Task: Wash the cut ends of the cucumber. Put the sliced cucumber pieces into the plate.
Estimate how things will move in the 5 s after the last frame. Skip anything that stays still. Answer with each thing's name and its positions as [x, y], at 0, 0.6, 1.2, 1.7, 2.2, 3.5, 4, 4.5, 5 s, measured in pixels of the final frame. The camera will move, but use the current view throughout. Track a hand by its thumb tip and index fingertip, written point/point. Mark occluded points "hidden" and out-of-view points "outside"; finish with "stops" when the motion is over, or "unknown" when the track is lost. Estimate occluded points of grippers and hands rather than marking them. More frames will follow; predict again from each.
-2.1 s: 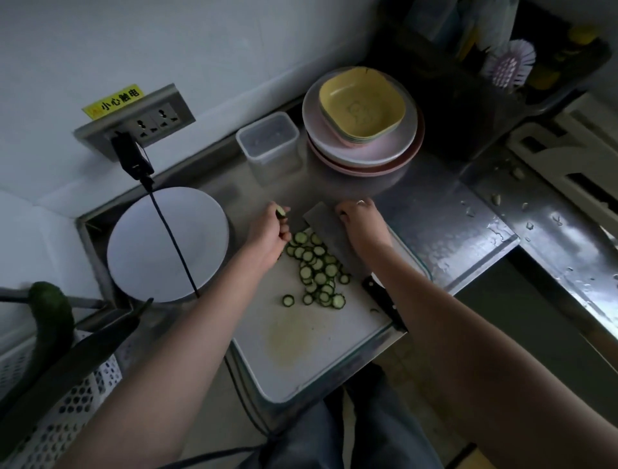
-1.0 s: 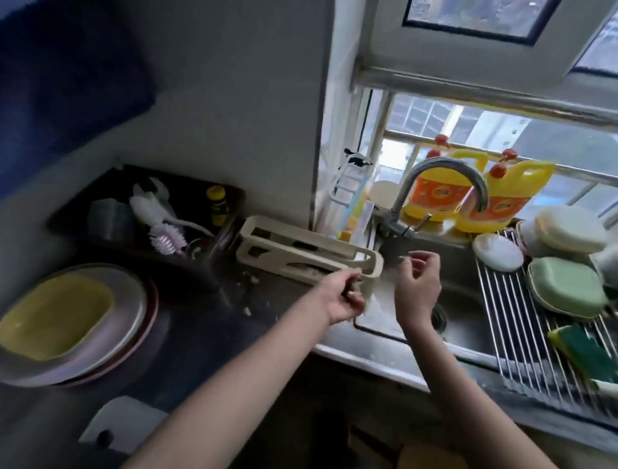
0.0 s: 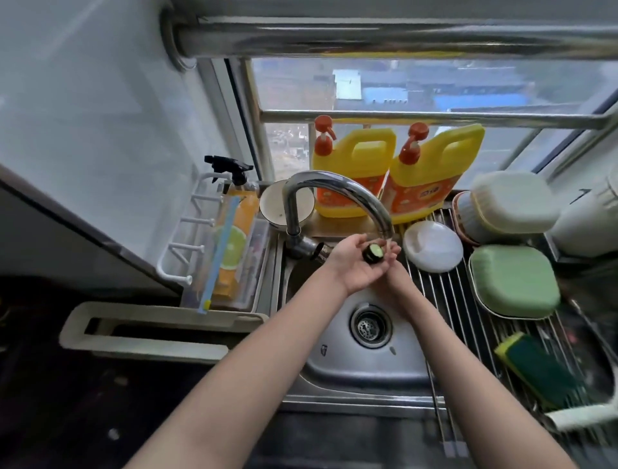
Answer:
short cucumber chunk: [373, 253] [379, 255] [370, 267] [358, 267] [349, 300] outside outside hidden hidden
chrome faucet lever: [323, 251] [323, 251] [340, 249] [328, 239] [328, 239] hidden hidden hidden hidden
left hand: [367, 240]/[390, 243] [367, 230]/[392, 236] [335, 246]/[349, 246] [320, 243]/[343, 249] [310, 300]/[318, 302] outside outside outside outside
right hand: [391, 254]/[380, 234] [383, 247]/[379, 242] [371, 245]/[357, 260] [356, 251]/[347, 256] [339, 301]/[346, 299] outside outside outside outside

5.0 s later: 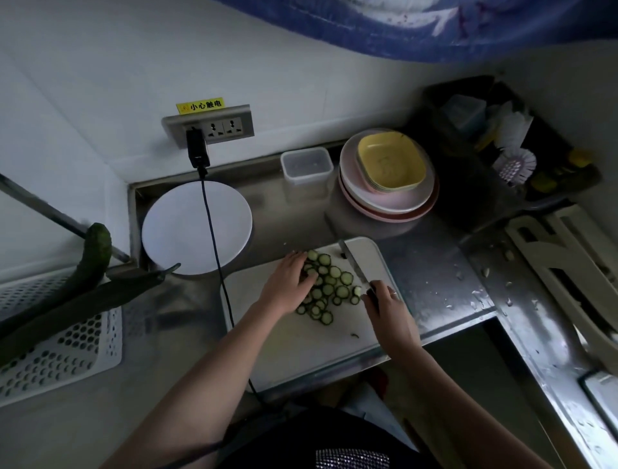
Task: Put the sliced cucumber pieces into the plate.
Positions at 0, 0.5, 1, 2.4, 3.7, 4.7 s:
cleaver with black handle: [359, 274] [358, 277] [364, 281] [367, 291] [367, 309] [355, 281]
white round plate: [197, 227] [197, 227] [197, 227] [215, 228] [275, 221] [275, 221]
pile of cucumber slices: [326, 285] [333, 288] [321, 292] [321, 292] [331, 290] [347, 247]
left hand: [315, 269]/[303, 249] [317, 278]/[315, 257] [279, 267]/[269, 245] [265, 269]/[251, 249] [338, 312]/[315, 270] [353, 256]/[339, 229]
right hand: [364, 294]/[368, 288] [364, 297]/[370, 292] [372, 304]/[376, 298] [378, 310]/[379, 320] [372, 332]/[377, 342] [359, 297]/[360, 306]

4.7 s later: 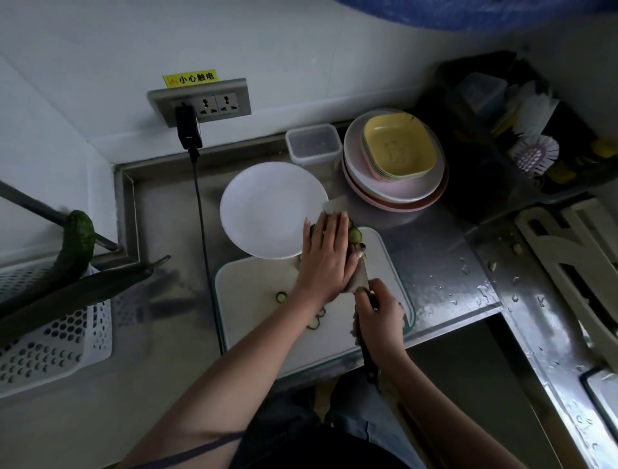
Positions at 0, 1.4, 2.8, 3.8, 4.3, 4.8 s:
cleaver with black handle: [357, 276] [324, 226] [342, 309] [318, 249] [326, 240] [342, 276]
pile of cucumber slices: [350, 240] [266, 216] stops
left hand: [355, 249]/[341, 219] [296, 231]/[289, 206] [317, 302]/[297, 281] [306, 212]/[301, 191] [283, 228]/[283, 214] [303, 336]/[292, 328]
right hand: [361, 292]/[362, 303] [330, 241]/[330, 248] [349, 332]/[355, 346] [320, 262]/[325, 275] [332, 255]/[332, 266] [349, 293]/[351, 307]

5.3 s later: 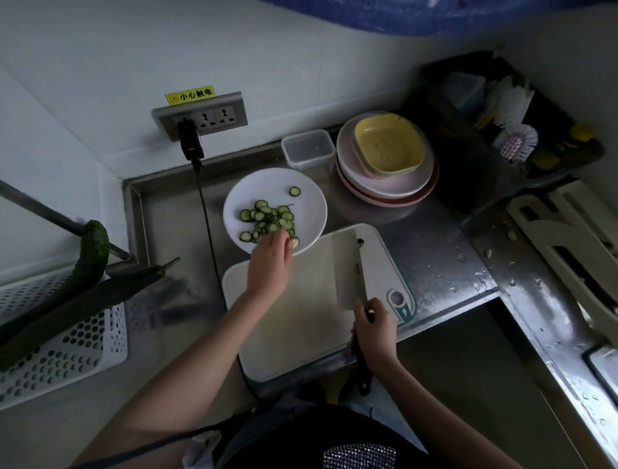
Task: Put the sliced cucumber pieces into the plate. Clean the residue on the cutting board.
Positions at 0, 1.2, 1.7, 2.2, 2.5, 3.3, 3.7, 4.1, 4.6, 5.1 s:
cleaver with black handle: [353, 290] [338, 288] [348, 272] [378, 262] [336, 299] [297, 332] [372, 309] [348, 308] [359, 296] [362, 298]
white round plate: [275, 211] [247, 205] [253, 202] stops
dark cucumber end stub: [360, 243] [360, 243] [360, 243] [360, 243] [314, 293] stops
left hand: [288, 240]/[285, 247] [216, 231]/[216, 228] [257, 264]/[246, 257] [274, 314]/[266, 303] [262, 345]/[257, 334] [235, 355]/[232, 340] [281, 361]/[238, 321] [280, 352]/[240, 321] stops
right hand: [357, 304]/[359, 318] [338, 292]/[342, 309] [354, 278]/[353, 296] [387, 271]/[389, 280] [366, 311]/[364, 310] [303, 342]/[310, 356] [375, 322]/[377, 338] [349, 326]/[350, 333] [359, 312]/[361, 328] [366, 304]/[369, 319]

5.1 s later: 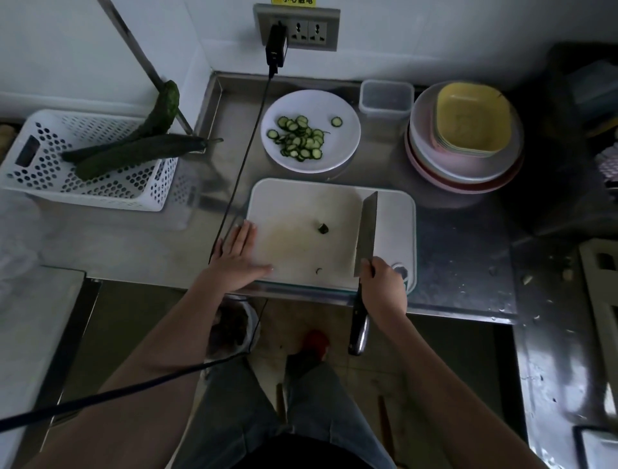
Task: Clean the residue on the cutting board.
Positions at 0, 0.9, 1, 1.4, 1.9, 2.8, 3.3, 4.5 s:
cleaver with black handle: [365, 253] [382, 246] [383, 247] [381, 252] stops
left hand: [274, 267]/[254, 224] [272, 267]/[253, 224] [272, 267]/[253, 224] [273, 265]/[255, 224] [254, 240]/[237, 215] stops
right hand: [365, 260]/[362, 276] [387, 261]/[397, 258] [389, 260]/[401, 256] [340, 222]/[335, 200] [306, 258]/[302, 239] [313, 265]/[318, 243] [262, 335]/[269, 309] [297, 283]/[298, 282]

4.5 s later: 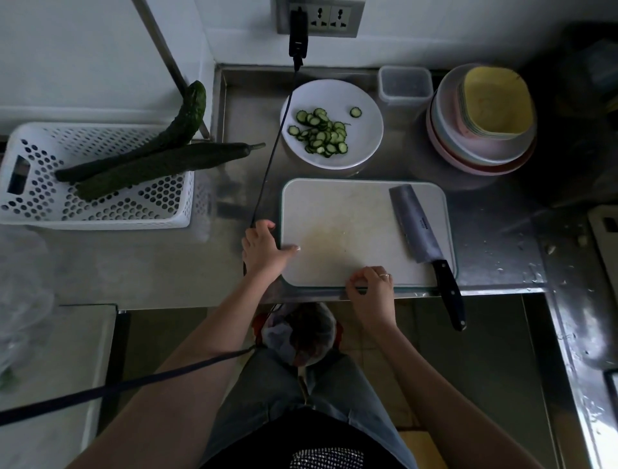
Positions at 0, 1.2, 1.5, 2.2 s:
left hand: [297, 246]/[270, 225] [300, 247]/[275, 206] [299, 250]/[266, 206] [294, 267]/[281, 231]
right hand: [349, 283]/[351, 282] [319, 333]/[309, 327] [323, 304]/[301, 295] [331, 321]/[322, 296]

